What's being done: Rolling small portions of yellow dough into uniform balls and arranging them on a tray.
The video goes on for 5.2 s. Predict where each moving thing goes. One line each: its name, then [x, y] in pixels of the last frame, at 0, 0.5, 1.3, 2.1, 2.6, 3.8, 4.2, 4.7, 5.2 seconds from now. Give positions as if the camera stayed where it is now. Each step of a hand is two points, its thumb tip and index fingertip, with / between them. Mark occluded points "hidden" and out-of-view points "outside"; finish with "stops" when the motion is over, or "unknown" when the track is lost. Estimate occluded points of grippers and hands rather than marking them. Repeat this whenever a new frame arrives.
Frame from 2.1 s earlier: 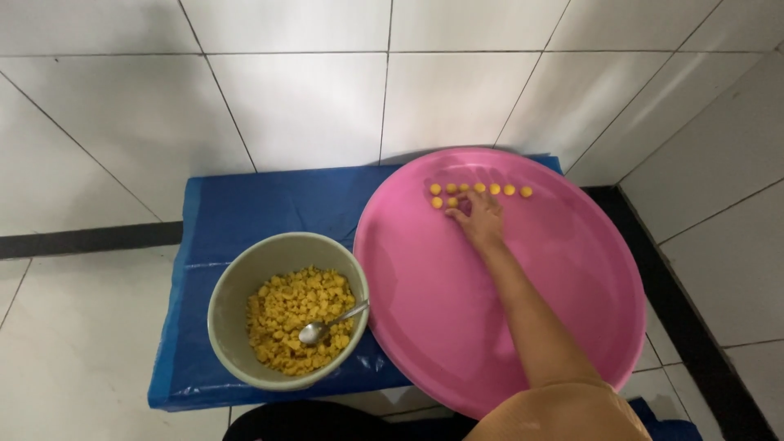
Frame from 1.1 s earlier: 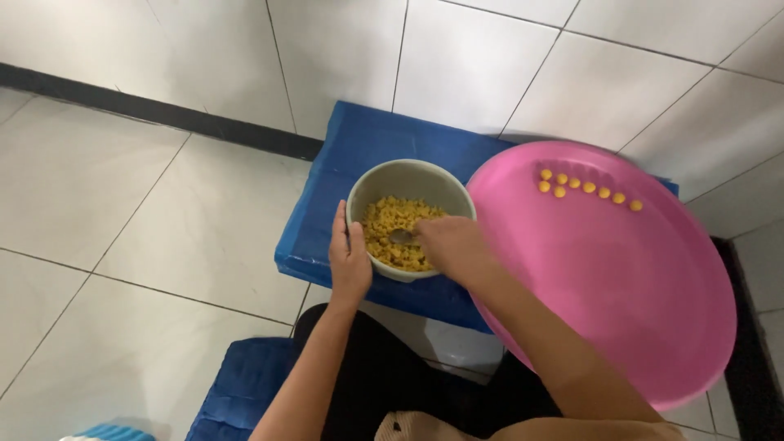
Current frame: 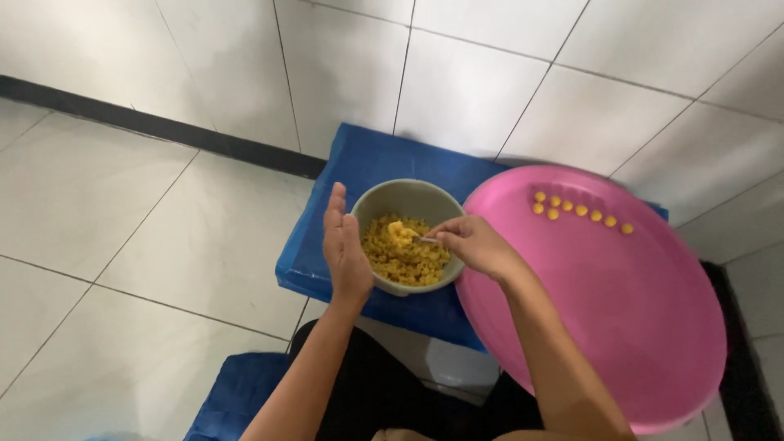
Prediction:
metal spoon: [423, 239] [424, 232] [420, 238] [433, 244] [436, 247] [448, 251] [462, 248] [491, 242] [491, 242]
left hand: [347, 214]/[337, 185] [387, 190]/[416, 185] [371, 208]/[399, 188] [366, 202]/[409, 190] [366, 200]/[404, 194] [366, 193]/[399, 194] [399, 195]/[406, 179] [381, 194]/[428, 185] [367, 198]/[429, 191]
right hand: [436, 233]/[427, 234] [446, 244]/[437, 260] [447, 264]/[425, 247] [462, 266]/[440, 249] [461, 264]/[442, 252] [459, 258]/[453, 254] [440, 248]/[440, 212] [411, 261]/[404, 220] [407, 235]/[403, 223]

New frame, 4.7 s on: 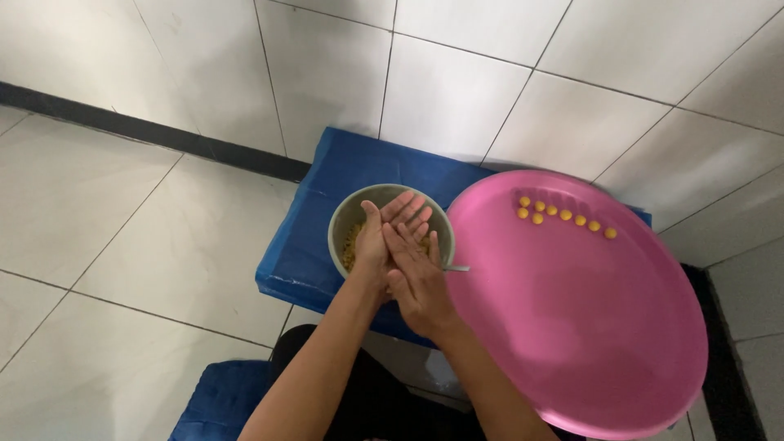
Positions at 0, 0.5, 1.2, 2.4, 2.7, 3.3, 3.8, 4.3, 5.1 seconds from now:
left hand: [362, 201]/[410, 192] [347, 205]/[411, 198] [327, 205]/[399, 196] [322, 202]/[387, 185] [334, 201]/[389, 192] [354, 204]/[410, 199] [358, 207]/[416, 205] [343, 201]/[403, 186] [354, 211]/[421, 207]
right hand: [389, 269]/[383, 228] [388, 242]/[383, 230] [416, 215]/[411, 208] [392, 247]/[391, 237] [396, 233]/[397, 223] [398, 236]/[393, 227] [384, 246]/[387, 244] [408, 261]/[400, 221] [385, 255]/[385, 245]

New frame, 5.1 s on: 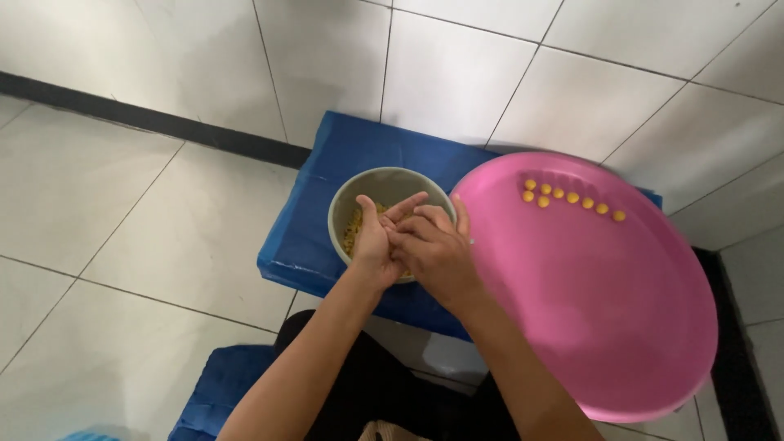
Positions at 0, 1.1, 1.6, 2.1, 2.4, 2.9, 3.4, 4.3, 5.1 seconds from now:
small yellow dough portion: hidden hidden [388, 282] [383, 298] [398, 334] [398, 360] [398, 363] [396, 369] hidden
left hand: [354, 200]/[422, 195] [357, 205]/[400, 187] [344, 234]/[420, 220] [350, 255]/[396, 236] [370, 280]/[422, 269] [366, 308]/[423, 285] [368, 312]/[416, 294] [369, 314]/[432, 309] [384, 315]/[436, 302]
right hand: [386, 244]/[385, 234] [391, 274]/[384, 243] [380, 299]/[385, 273] [398, 316]/[391, 287] [396, 342]/[393, 324] [413, 371]/[410, 335] [392, 376]/[388, 368] [398, 364]/[392, 353] [397, 414]/[384, 341]

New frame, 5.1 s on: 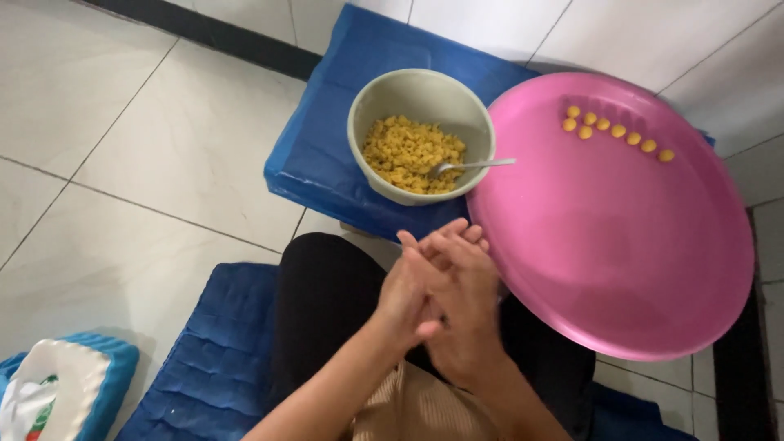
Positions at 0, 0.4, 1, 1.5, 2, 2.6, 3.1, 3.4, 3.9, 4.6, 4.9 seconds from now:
small yellow dough portion: hidden hidden [449, 295] [419, 275] [428, 278] [435, 258] [441, 243] [432, 208] [419, 150] [434, 154] [428, 142]
left hand: [407, 234]/[464, 225] [387, 345]/[384, 235] [418, 231]/[488, 229] [394, 217]/[458, 212] [407, 214]/[469, 210] [438, 232]/[496, 229] [403, 183]/[484, 180] [419, 119]/[492, 109] [390, 103]/[432, 95] [442, 132]/[447, 93] [382, 75]/[441, 75]
right hand: [427, 332]/[411, 258] [406, 340]/[392, 228] [560, 309]/[510, 210] [449, 281]/[447, 267] [436, 287]/[430, 270] [416, 358]/[366, 227] [449, 192]/[457, 143] [496, 203]/[458, 96] [426, 167]/[435, 146] [476, 114]/[461, 78] [406, 131]/[401, 35]

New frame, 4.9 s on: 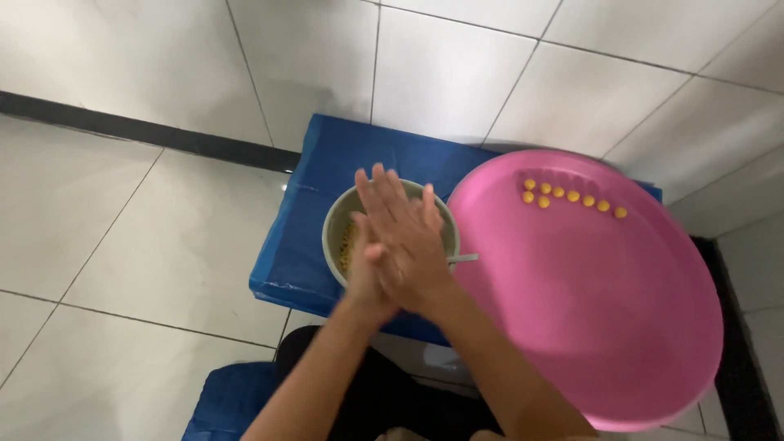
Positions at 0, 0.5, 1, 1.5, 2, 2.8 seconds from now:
small yellow dough portion: [397, 253] [381, 239] [369, 229] [370, 231] [371, 234] [378, 250]
left hand: [348, 202]/[402, 186] [291, 198]/[367, 164] [323, 188]/[391, 170] [345, 214]/[366, 173] [321, 206]/[374, 180] [369, 220]/[368, 194]
right hand: [371, 268]/[359, 175] [383, 266]/[376, 178] [483, 185]/[438, 140] [371, 196]/[359, 164] [393, 211]/[393, 212] [383, 256]/[394, 249]

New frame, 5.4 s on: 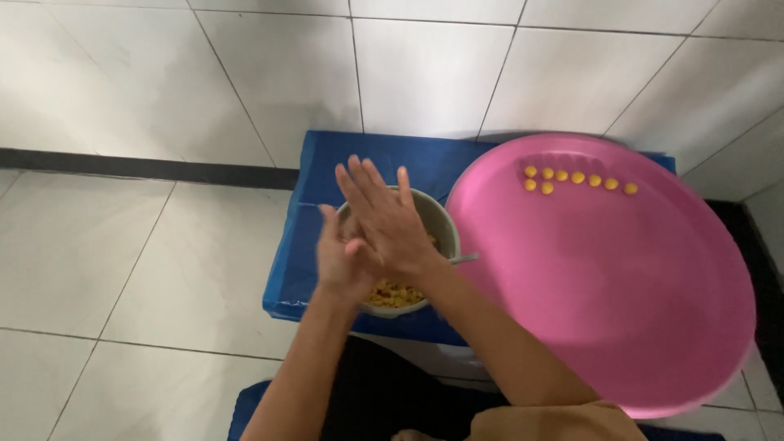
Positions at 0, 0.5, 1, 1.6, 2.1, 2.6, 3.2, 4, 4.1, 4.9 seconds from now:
small yellow dough portion: hidden [379, 249] hidden hidden hidden hidden hidden [387, 266] [389, 258] [420, 338]
left hand: [315, 203]/[377, 179] [323, 220]/[392, 196] [283, 252]/[341, 173] [325, 220]/[380, 193] [317, 212]/[374, 187] [282, 224]/[337, 182] [362, 202]/[382, 174] [321, 237]/[395, 206] [321, 233]/[381, 200] [369, 293]/[446, 273]
right hand: [345, 271]/[335, 177] [415, 190]/[362, 144] [341, 306]/[319, 205] [298, 249]/[291, 185] [343, 233]/[335, 172] [333, 280]/[330, 192] [341, 297]/[313, 223] [424, 196]/[380, 147] [408, 210]/[379, 165] [511, 316]/[459, 231]

